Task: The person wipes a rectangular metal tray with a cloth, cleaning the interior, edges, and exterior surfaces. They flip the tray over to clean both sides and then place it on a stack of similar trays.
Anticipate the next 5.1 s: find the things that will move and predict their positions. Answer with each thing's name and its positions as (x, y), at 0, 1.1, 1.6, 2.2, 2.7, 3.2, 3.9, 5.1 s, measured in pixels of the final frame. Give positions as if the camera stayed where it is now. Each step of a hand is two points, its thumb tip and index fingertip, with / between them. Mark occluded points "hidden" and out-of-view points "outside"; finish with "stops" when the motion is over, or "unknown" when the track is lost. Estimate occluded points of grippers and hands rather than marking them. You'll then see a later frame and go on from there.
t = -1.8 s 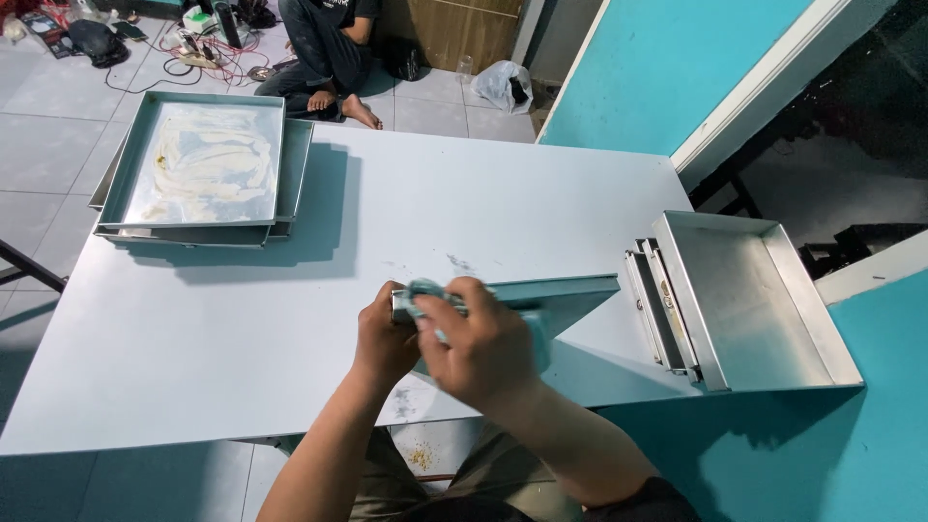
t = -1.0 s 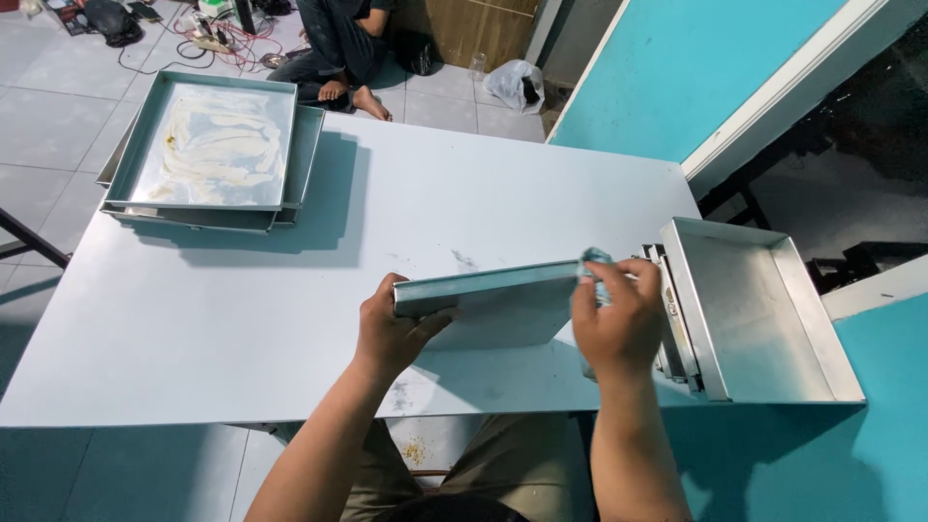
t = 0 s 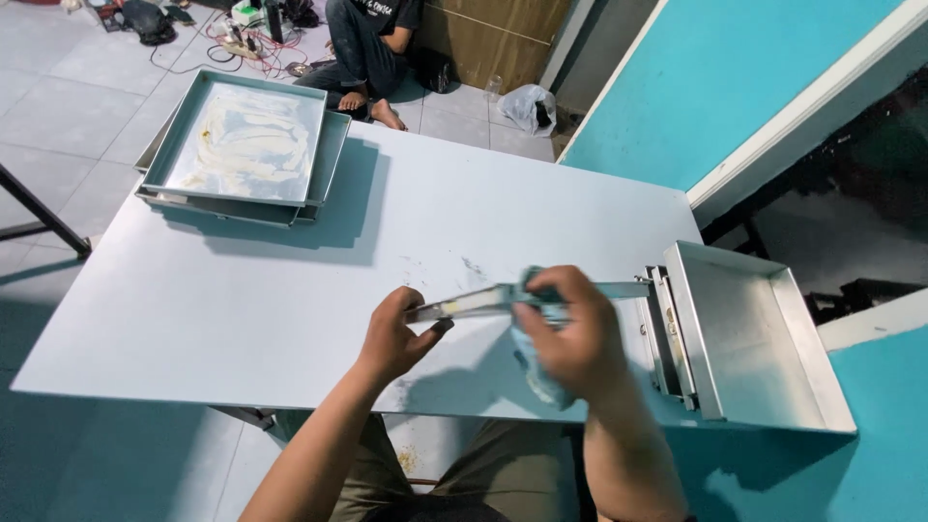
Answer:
shallow rectangular metal tray: (500, 302) (527, 301) (527, 310) (542, 289) (504, 308) (503, 299) (465, 256) (485, 314)
light blue cloth: (534, 341) (604, 347) (589, 298) (552, 303) (541, 295) (537, 310) (561, 333) (563, 297)
left hand: (441, 325)/(422, 306) (483, 281)/(451, 275) (491, 303)/(461, 286) (479, 309)/(456, 281) (486, 312)/(456, 284) (466, 311)/(446, 302) (383, 262)/(382, 267) (440, 349)/(422, 304)
right hand: (518, 309)/(526, 292) (623, 301)/(626, 288) (582, 287)/(587, 287) (489, 301)/(490, 288) (531, 309)/(530, 287) (523, 315)/(531, 297) (561, 301)/(581, 276) (555, 276)/(570, 254)

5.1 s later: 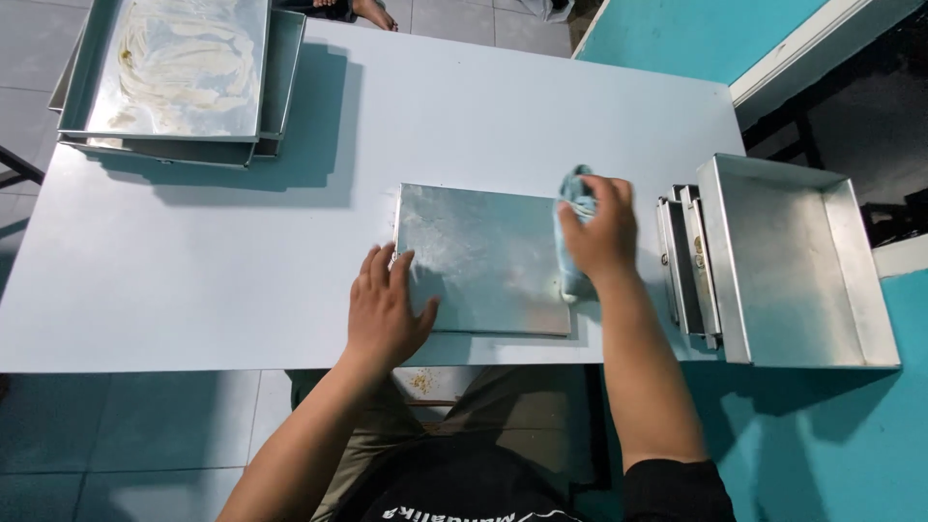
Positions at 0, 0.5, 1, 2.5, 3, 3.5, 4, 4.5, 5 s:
light blue cloth: (573, 235) (555, 257) (568, 243) (538, 289) (567, 248) (576, 236) (556, 244) (516, 244) (535, 235)
left hand: (433, 302)/(409, 254) (440, 287)/(415, 244) (441, 289)/(417, 246) (446, 296)/(421, 252) (443, 299)/(418, 253) (441, 298)/(419, 253) (442, 297)/(416, 251) (452, 305)/(419, 254) (457, 307)/(421, 253)
right hand: (564, 210)/(582, 182) (495, 251)/(507, 228) (530, 232)/(538, 214) (471, 279)/(477, 257) (517, 228)/(528, 213) (545, 219)/(554, 204) (511, 230)/(512, 213) (454, 241)/(448, 221) (487, 220)/(489, 201)

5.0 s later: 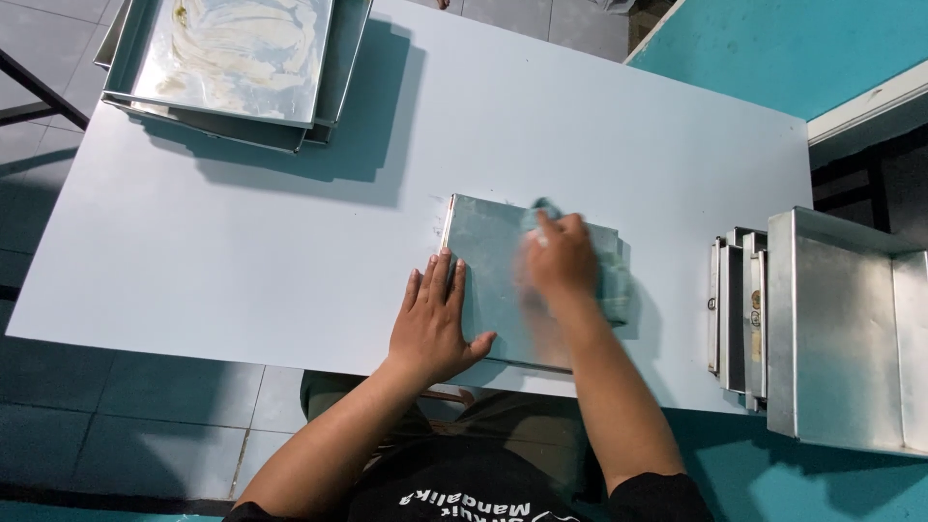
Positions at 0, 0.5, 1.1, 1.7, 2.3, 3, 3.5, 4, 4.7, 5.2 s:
shallow rectangular metal tray: (516, 284) (525, 284) (530, 289) (531, 291) (531, 290) (524, 288) (535, 283) stops
light blue cloth: (583, 261) (545, 239) (531, 243) (545, 248) (549, 262) (596, 278) (543, 266) (625, 310) (622, 317) (605, 306)
left hand: (495, 330)/(463, 266) (500, 338)/(461, 267) (501, 341)/(464, 267) (501, 341)/(463, 273) (501, 338)/(463, 280) (501, 353)/(460, 276) (508, 361)/(454, 262) (506, 363)/(460, 260) (504, 361)/(462, 261) (476, 362)/(448, 268)
right hand: (535, 238)/(538, 217) (501, 218)/(504, 199) (458, 245)/(448, 223) (468, 241)/(464, 222) (466, 269)/(463, 255) (535, 278)/(532, 264) (464, 282)/(462, 267) (569, 291)/(570, 278) (561, 308)/(558, 290) (553, 304)/(546, 287)

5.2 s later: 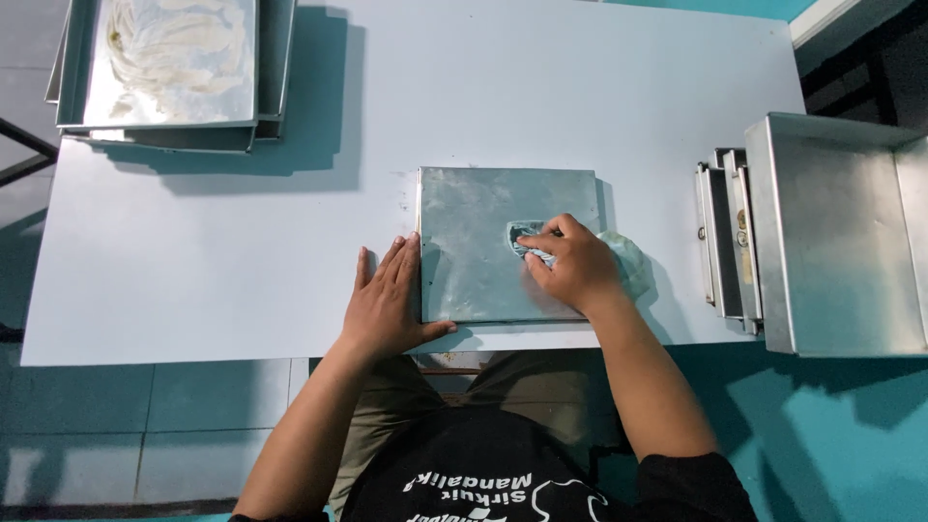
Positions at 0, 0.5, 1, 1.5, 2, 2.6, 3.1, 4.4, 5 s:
light blue cloth: (583, 254) (584, 256) (539, 267) (519, 276) (521, 272) (528, 274) (548, 275) (543, 280) (535, 278)
left hand: (458, 328)/(416, 241) (460, 326)/(416, 251) (459, 327)/(415, 253) (453, 328)/(416, 254) (444, 312)/(417, 253) (442, 314)/(416, 253) (429, 284)/(418, 255) (452, 193)/(446, 178) (453, 193)/(444, 177)
right hand: (530, 260)/(522, 245) (528, 261)/(520, 247) (468, 286)/(460, 275) (444, 303)/(434, 291) (456, 304)/(442, 297) (462, 291)/(449, 284) (484, 306)/(471, 297) (483, 322)/(473, 321) (468, 312)/(454, 305)

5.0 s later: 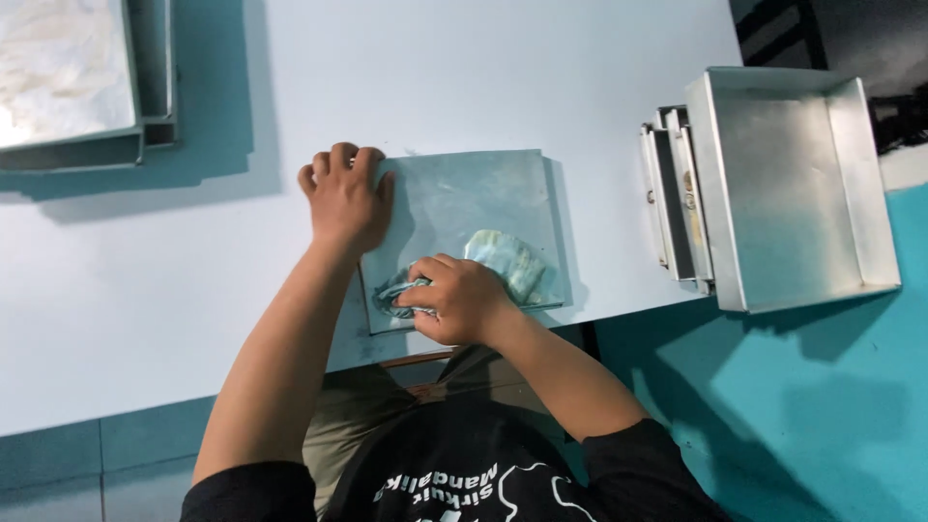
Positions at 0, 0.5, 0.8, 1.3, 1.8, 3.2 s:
shallow rectangular metal tray: (457, 236) (462, 241) (458, 237) (455, 239) (459, 240) (466, 259)
light blue cloth: (486, 267) (565, 213) (521, 252) (539, 241) (565, 228) (644, 279)
left hand: (389, 183)/(376, 167) (387, 183)/(381, 168) (386, 180)/(377, 168) (387, 180)/(379, 169) (389, 183)/(382, 169) (361, 310)/(324, 271)
right hand: (420, 312)/(405, 306) (505, 209)/(499, 193) (446, 285)/(436, 264) (460, 255)/(455, 234) (542, 199)/(545, 183) (572, 304)/(578, 295)

